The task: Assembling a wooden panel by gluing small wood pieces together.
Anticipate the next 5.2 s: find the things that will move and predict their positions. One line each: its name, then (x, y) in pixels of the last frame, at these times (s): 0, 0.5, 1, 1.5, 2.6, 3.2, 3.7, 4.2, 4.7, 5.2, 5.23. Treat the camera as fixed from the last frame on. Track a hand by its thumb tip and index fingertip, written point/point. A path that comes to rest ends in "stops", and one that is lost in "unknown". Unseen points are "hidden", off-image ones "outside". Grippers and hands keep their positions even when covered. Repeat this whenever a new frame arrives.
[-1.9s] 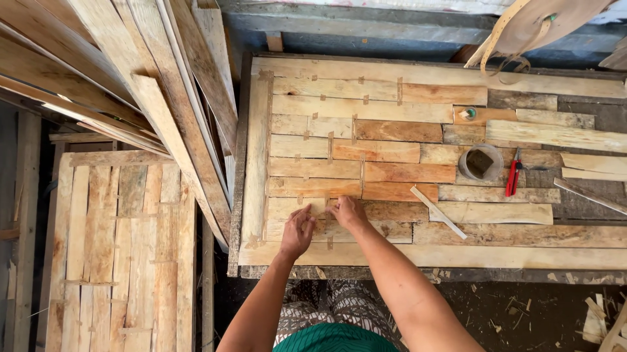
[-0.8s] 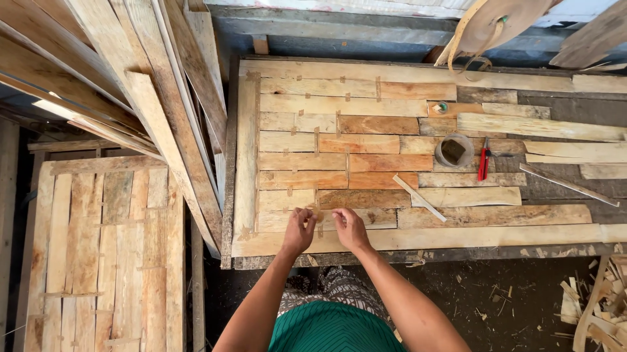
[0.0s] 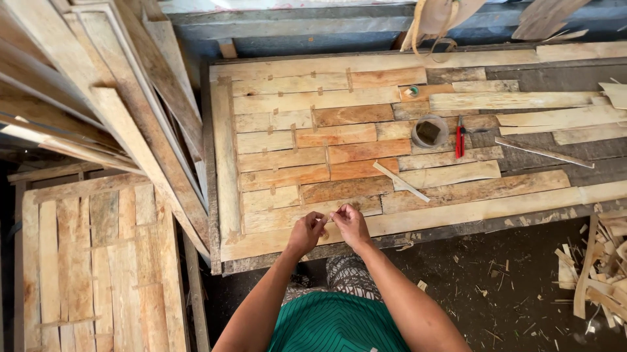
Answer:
strip of brown paper tape: (328, 219) (379, 184) (429, 144) (431, 131) (424, 149) (420, 155) (395, 167) (340, 201) (333, 199) (334, 194) (334, 194)
left hand: (325, 219)/(323, 220) (377, 188)/(372, 194) (424, 148)/(419, 157) (426, 137)/(421, 148) (421, 155)/(416, 166) (416, 161)/(412, 172) (394, 176)/(390, 181) (340, 216)/(340, 224) (325, 194)/(324, 178) stops
right hand: (332, 213)/(336, 217) (380, 183)/(386, 185) (432, 142)/(436, 143) (435, 127)/(450, 125) (443, 123)/(453, 120) (428, 141)/(431, 142) (403, 146)/(407, 147) (342, 181)/(344, 179) (337, 188)/(340, 184) (338, 181)/(342, 178) (338, 181)/(341, 179)

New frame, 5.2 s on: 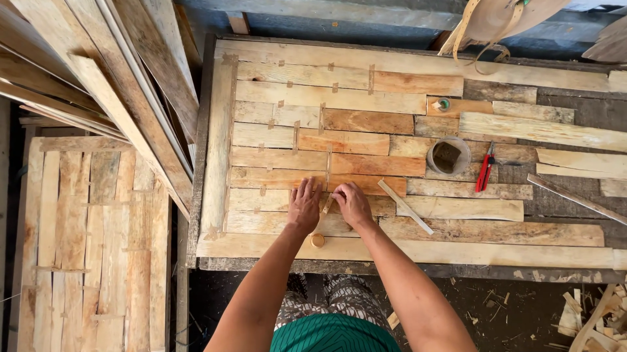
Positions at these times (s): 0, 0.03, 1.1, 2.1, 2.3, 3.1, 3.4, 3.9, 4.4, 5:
right hand: (333, 195)/(338, 193) (333, 195)/(337, 193) (331, 182)/(333, 181) (329, 182)/(333, 180) (330, 182)/(332, 180) (335, 176)/(341, 175) (334, 177)/(341, 179) (328, 179)/(342, 181) (335, 171)/(344, 177) (336, 171)/(343, 176)

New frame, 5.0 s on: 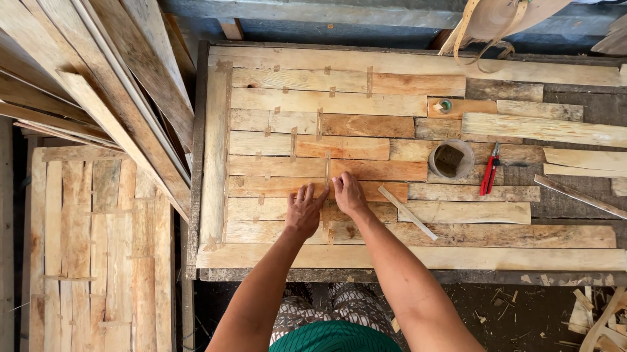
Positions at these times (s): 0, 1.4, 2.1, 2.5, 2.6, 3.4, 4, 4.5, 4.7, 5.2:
left hand: (314, 210)/(327, 187) (306, 210)/(323, 201) (316, 211)/(322, 206) (314, 209)/(321, 205) (316, 211)/(321, 206) (316, 210)/(320, 205) (319, 209)/(323, 205) (317, 211)/(322, 204) (316, 212)/(322, 205) (319, 213)/(321, 209)
right hand: (334, 177)/(341, 182) (330, 202)/(339, 192) (323, 194)/(341, 190) (335, 173)/(338, 187) (326, 195)/(342, 189) (323, 203)/(340, 187) (325, 205)/(343, 182) (323, 205)/(342, 185) (323, 205)/(341, 187) (326, 192)/(341, 191)

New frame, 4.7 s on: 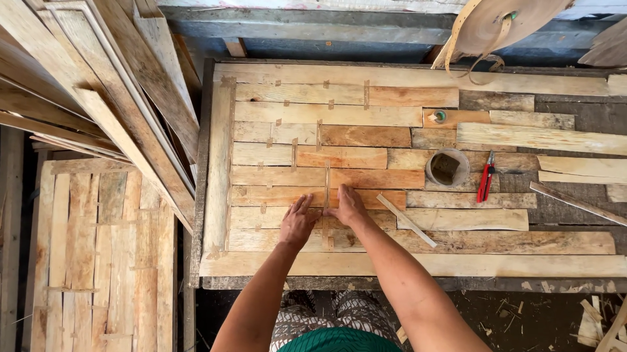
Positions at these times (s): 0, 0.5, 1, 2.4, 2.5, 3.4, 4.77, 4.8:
left hand: (316, 221)/(321, 214) (319, 222)/(320, 218) (316, 220)/(319, 216) (325, 222)/(324, 230) (326, 223)/(323, 231) (331, 225)/(329, 231) (316, 218)/(313, 218) (315, 218)/(313, 218)
right hand: (323, 214)/(340, 196) (325, 202)/(341, 200) (322, 199)/(340, 200) (323, 212)/(341, 198) (323, 215)/(341, 197) (321, 214)/(344, 186) (324, 196)/(341, 197) (324, 195)/(341, 197)

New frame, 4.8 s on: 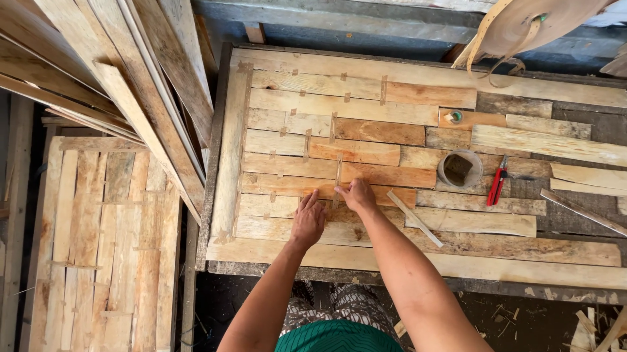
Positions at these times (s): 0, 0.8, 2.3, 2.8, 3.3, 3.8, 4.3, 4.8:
strip of brown paper tape: (325, 217) hidden (393, 220) (447, 202) (465, 179) (460, 182) (453, 184) (440, 196)
left hand: (324, 211)/(322, 211) (322, 211)/(319, 211) (396, 222)/(391, 225) (452, 203)/(440, 211) (463, 182)/(453, 195) (459, 184)/(452, 197) (460, 186)/(448, 200) (442, 198)/(437, 202)
right hand: (334, 189)/(351, 192) (331, 184)/(352, 192) (402, 217)/(404, 221) (454, 199)/(455, 202) (466, 180)/(472, 182) (459, 179)/(490, 174) (451, 181)/(476, 177) (477, 178)/(480, 177)

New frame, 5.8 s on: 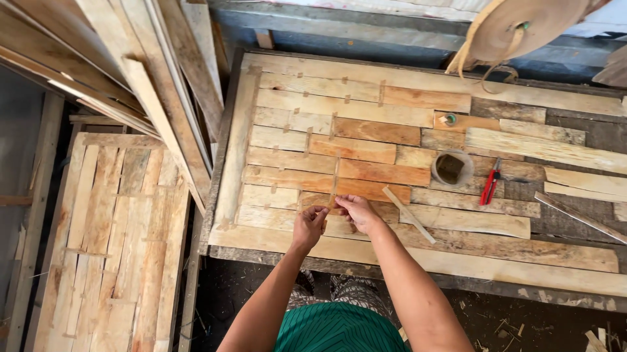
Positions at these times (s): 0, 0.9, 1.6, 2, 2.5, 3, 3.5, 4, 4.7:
strip of brown paper tape: (330, 207) (312, 200) (315, 202) (314, 201) (325, 201) (370, 195) (389, 188) stops
left hand: (327, 209)/(328, 213) (301, 191)/(301, 176) (301, 191)/(308, 168) (303, 191)/(308, 168) (304, 187)/(309, 169) (350, 196)/(356, 177) (361, 194)/(366, 177) (365, 191)/(368, 173) (374, 188)/(371, 178)
right hand: (338, 198)/(336, 200) (317, 191)/(319, 192) (318, 190)/(321, 190) (318, 190)/(319, 191) (329, 190)/(331, 191) (378, 184)/(383, 185) (394, 178)/(397, 177) stops

